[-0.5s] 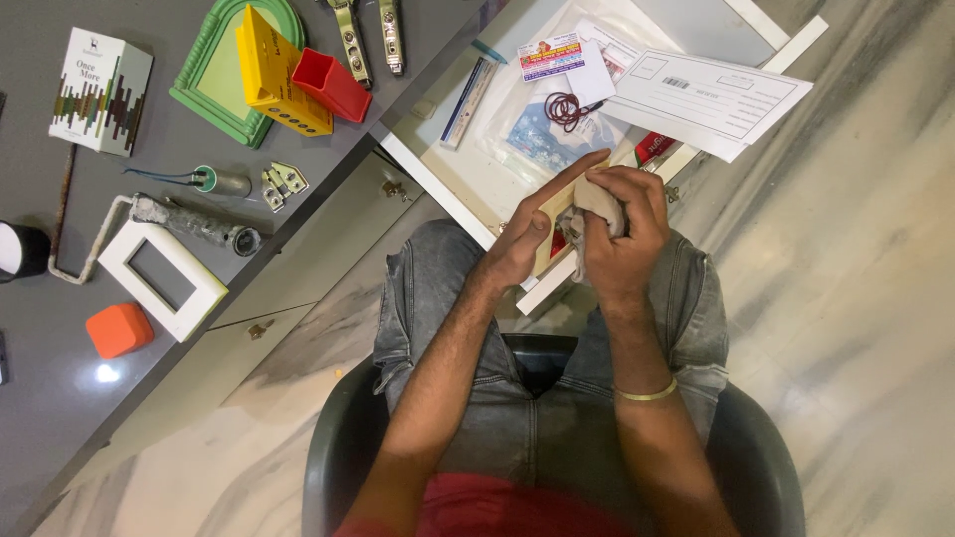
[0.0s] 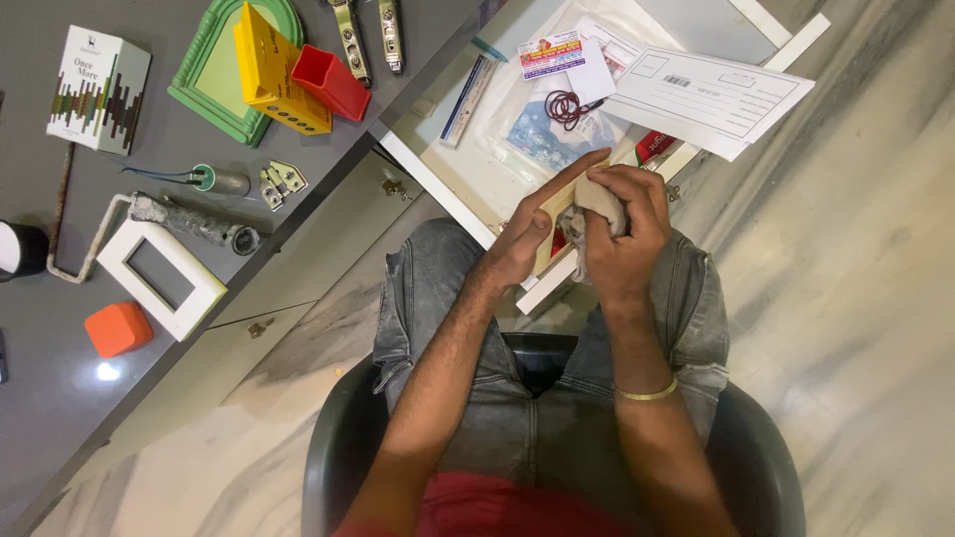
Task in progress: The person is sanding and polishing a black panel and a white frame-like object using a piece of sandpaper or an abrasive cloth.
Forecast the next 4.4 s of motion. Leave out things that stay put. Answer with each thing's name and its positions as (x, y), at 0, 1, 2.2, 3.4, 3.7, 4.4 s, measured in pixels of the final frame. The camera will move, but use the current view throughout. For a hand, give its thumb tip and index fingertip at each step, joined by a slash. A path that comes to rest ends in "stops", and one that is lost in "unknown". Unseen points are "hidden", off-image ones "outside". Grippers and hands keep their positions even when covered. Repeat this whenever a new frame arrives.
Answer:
beige frame-like panel: (554, 212) (553, 213) (553, 214) (543, 215) (564, 206) (596, 218)
grey-beige abrasive cloth: (594, 209) (593, 209) (592, 210) (583, 211) (602, 205) (625, 196)
left hand: (539, 213)/(596, 154) (538, 215)/(595, 156) (544, 213)/(593, 157) (532, 216)/(584, 156) (579, 236)/(599, 159) (614, 199)/(624, 150)
right hand: (598, 205)/(594, 177) (595, 210)/(592, 178) (592, 211)/(591, 179) (586, 209)/(580, 180) (606, 209)/(602, 182) (619, 209)/(627, 182)

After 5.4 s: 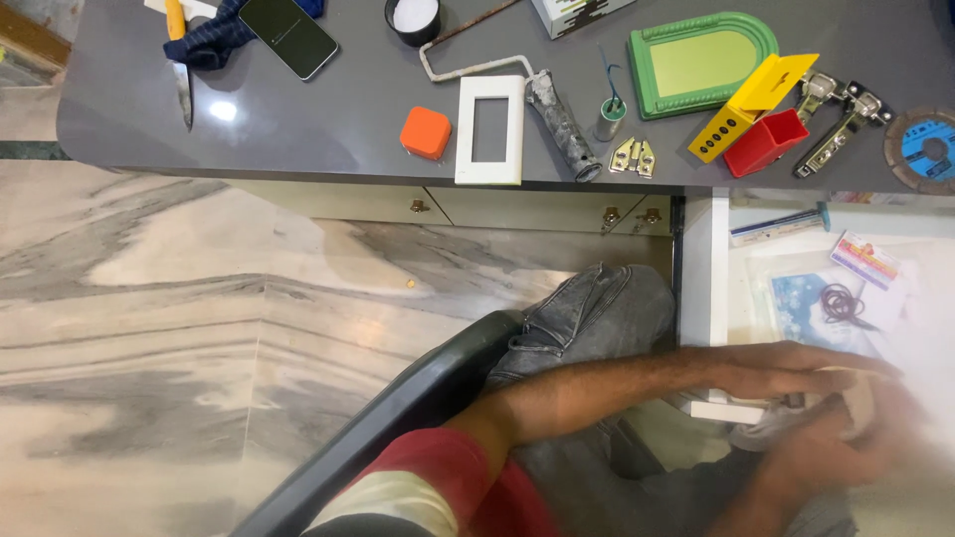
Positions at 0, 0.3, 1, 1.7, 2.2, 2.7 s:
beige frame-like panel: (791, 385) (787, 384) (825, 393) (821, 392) (813, 385) (814, 384)
grey-beige abrasive cloth: (851, 403) (849, 400) (843, 418) (827, 416) stops
left hand: (838, 382)/(882, 372) (840, 378)/(881, 370) (844, 398)/(889, 384) (829, 386)/(872, 375) (820, 381)/(871, 373) (819, 378)/(869, 370)
right hand: (855, 388)/(882, 381) (848, 396)/(877, 385) (841, 419)/(871, 399) (830, 420)/(858, 398) (819, 412)/(852, 398) (826, 415)/(856, 396)

